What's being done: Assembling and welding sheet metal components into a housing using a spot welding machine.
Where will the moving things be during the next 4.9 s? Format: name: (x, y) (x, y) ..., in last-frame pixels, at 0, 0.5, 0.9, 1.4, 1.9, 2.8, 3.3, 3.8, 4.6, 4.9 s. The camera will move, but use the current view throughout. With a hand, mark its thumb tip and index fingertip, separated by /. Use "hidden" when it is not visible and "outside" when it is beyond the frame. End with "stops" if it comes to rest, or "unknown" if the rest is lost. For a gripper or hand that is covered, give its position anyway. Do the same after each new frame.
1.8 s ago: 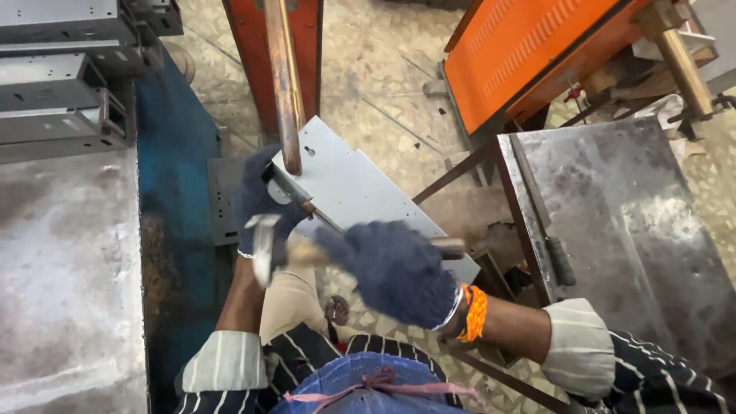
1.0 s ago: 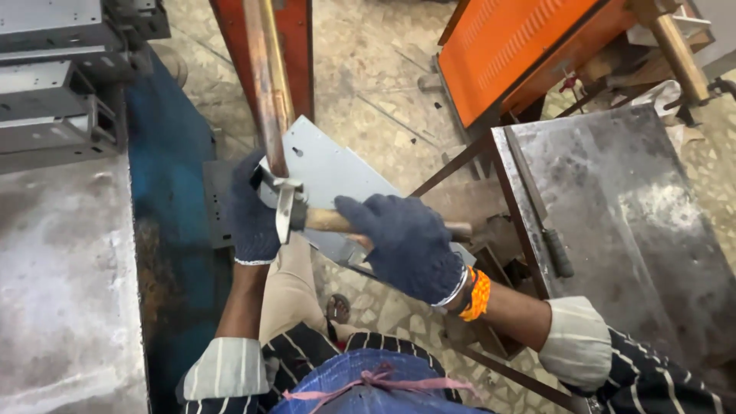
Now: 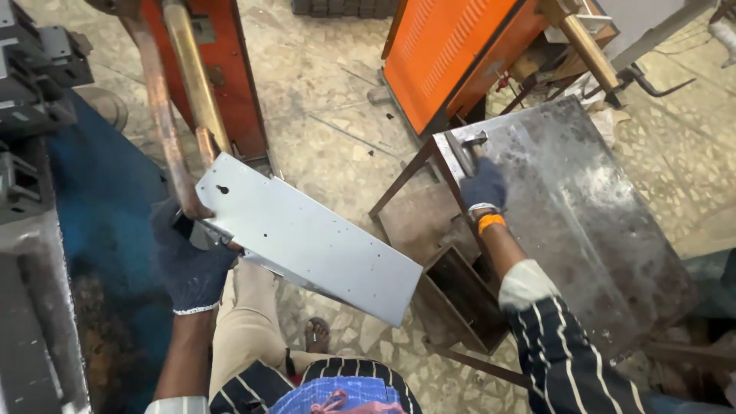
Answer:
wooden-handled hammer: (475, 163) (486, 176) stops
grey sheet metal housing frame: (308, 239) (292, 258) (285, 264) (286, 258) (288, 271) (271, 308) (319, 349) (322, 348) (212, 301) (224, 323)
left hand: (247, 232)/(190, 206) (240, 242)/(177, 205) (227, 228)/(161, 184) (227, 228)/(165, 187) (224, 232)/(167, 188) (220, 252)/(174, 203) (214, 290)/(212, 264) (179, 286)/(198, 286) (331, 290)/(326, 279) (274, 290)/(267, 274)
right hand: (468, 179)/(477, 168) (263, 276)/(255, 184) (241, 270)/(238, 184) (243, 270)/(234, 189) (238, 273)/(234, 190) (237, 301)/(260, 210) (278, 366)/(293, 265) outside/(414, 296) (321, 303)/(322, 289) (321, 311)/(334, 287)

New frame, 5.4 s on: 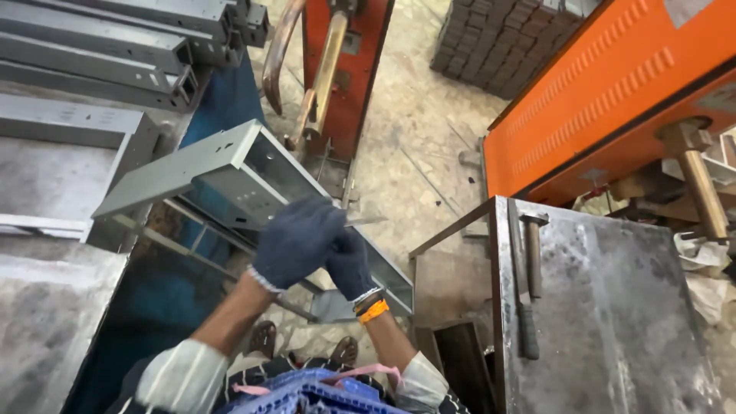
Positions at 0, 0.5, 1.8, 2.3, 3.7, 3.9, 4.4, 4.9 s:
grey sheet metal housing frame: (253, 219) (262, 234) (231, 193) (238, 186) (242, 187) (242, 183) (244, 183) (239, 187)
small flat metal strips: (362, 221) (221, 151) (235, 107) (233, 98) (325, 136) (321, 128) hidden hidden
left hand: (332, 234)/(336, 220) (201, 155)/(201, 163) (220, 111)/(231, 129) (217, 109)/(232, 125) (252, 128)/(253, 117) stops
right hand: (317, 246)/(316, 237) (314, 263)/(328, 261) (270, 183)/(315, 120) (278, 174)/(321, 117) (340, 163)/(337, 134) (332, 153)/(325, 120) (318, 122)/(312, 116) (281, 154)/(319, 119)

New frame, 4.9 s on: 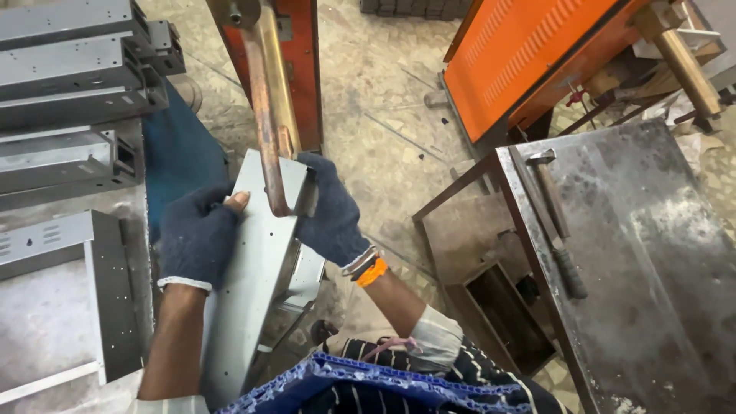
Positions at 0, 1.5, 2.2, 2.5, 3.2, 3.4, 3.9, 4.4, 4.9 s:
grey sheet metal housing frame: (253, 270) (254, 280) (256, 281) (245, 281) (235, 278) (233, 277) (234, 274) (186, 276) (195, 289)
left hand: (241, 199)/(233, 187) (237, 216)/(221, 207) (238, 216)/(223, 211) (235, 212)/(213, 205) (236, 213)/(235, 202) (234, 199)/(226, 192) (247, 190)/(241, 185) (225, 191)/(211, 192) (230, 196)/(220, 217)
right hand: (278, 213)/(303, 158) (297, 231)/(303, 173) (304, 189)/(295, 175) (286, 230)/(295, 174) (290, 220)/(313, 178) (284, 222)/(303, 170) (292, 217)/(315, 168) (289, 259)/(298, 195) (306, 256)/(305, 203)

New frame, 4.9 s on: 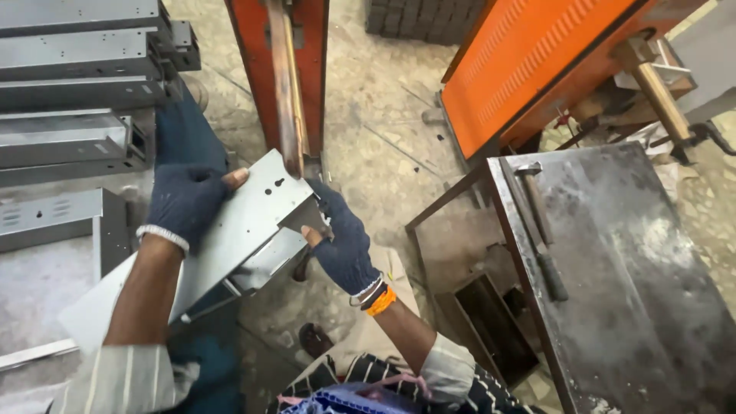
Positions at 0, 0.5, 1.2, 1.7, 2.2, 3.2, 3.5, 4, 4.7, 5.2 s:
grey sheet metal housing frame: (207, 253) (236, 304) (353, 305) (390, 271) (511, 230) (720, 226) outside (734, 219) (715, 197) (715, 197)
small flat metal strips: hidden hidden (381, 210) (334, 189) (432, 193) (563, 199) (570, 192) (541, 197) (423, 201) (170, 218)
left hand: (245, 173)/(232, 193) (261, 214)/(251, 234) (372, 224)/(365, 233) (326, 212)/(323, 228) unknown
right hand: (310, 231)/(314, 181) (348, 243)/(346, 227) (462, 253)/(457, 234) (438, 267)/(454, 247) (511, 243)/(545, 215) (700, 194)/(733, 183) (716, 195)/outside (719, 197)/outside (442, 187)/(426, 192) (268, 255)/(269, 251)

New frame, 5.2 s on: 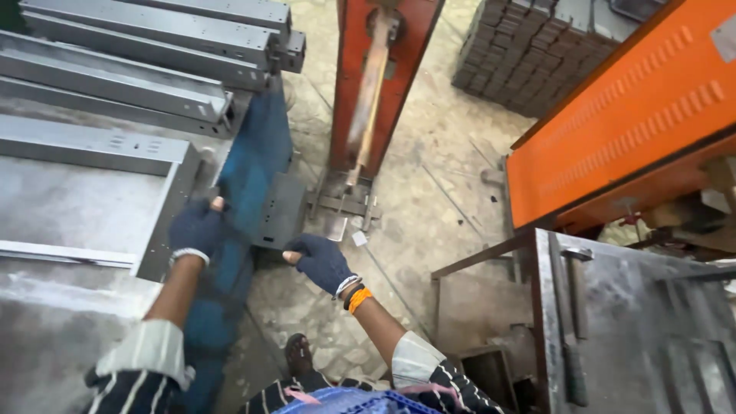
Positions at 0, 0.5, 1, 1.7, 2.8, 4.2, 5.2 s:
grey sheet metal housing frame: (86, 195) (98, 223) (225, 259) (503, 337) (398, 285) (383, 259) (376, 257)
small flat metal strips: (216, 193) hidden hidden (447, 303) (383, 275) (353, 185) (352, 181)
left hand: (222, 202)/(217, 204) (186, 229)/(175, 236) (379, 268)/(375, 262) (453, 312)/(448, 325) (389, 286)/(393, 298) (366, 193)/(359, 173) (364, 188)/(362, 169)
right hand: (287, 255)/(290, 251) (290, 272)/(291, 270) (375, 267)/(370, 259) (473, 303)/(450, 277) (382, 266)/(407, 201) (356, 237)/(402, 186) (355, 236)/(399, 186)

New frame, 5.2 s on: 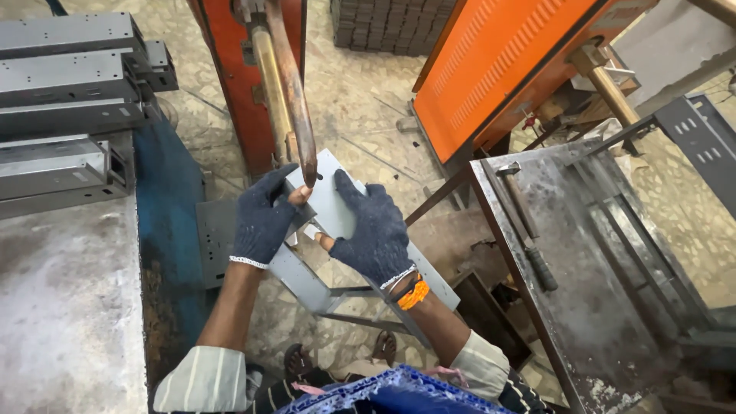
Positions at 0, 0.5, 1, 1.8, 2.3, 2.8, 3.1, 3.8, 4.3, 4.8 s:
grey sheet metal housing frame: (357, 253) (356, 256) (353, 256) (360, 258) (371, 256) (371, 253) (371, 253) (381, 255) stops
small flat metal strips: (292, 187) (296, 187) (292, 179) (278, 188) (277, 189) (282, 194) (280, 195) hidden hidden hidden
left hand: (308, 191)/(297, 172) (308, 190)/(297, 170) (306, 188)/(281, 153) (287, 191)/(290, 172) (284, 187)/(277, 171) (286, 190)/(278, 176) (292, 195)/(288, 181) (316, 228)/(292, 179) (329, 214)/(295, 180) (334, 215)/(295, 184)
right hand: (318, 240)/(342, 175) (320, 242)/(342, 175) (325, 243)/(340, 174) (328, 243)/(333, 175) (329, 243)/(336, 176) (331, 244)/(340, 176) (331, 248)/(341, 180) (335, 251)/(345, 182) stops

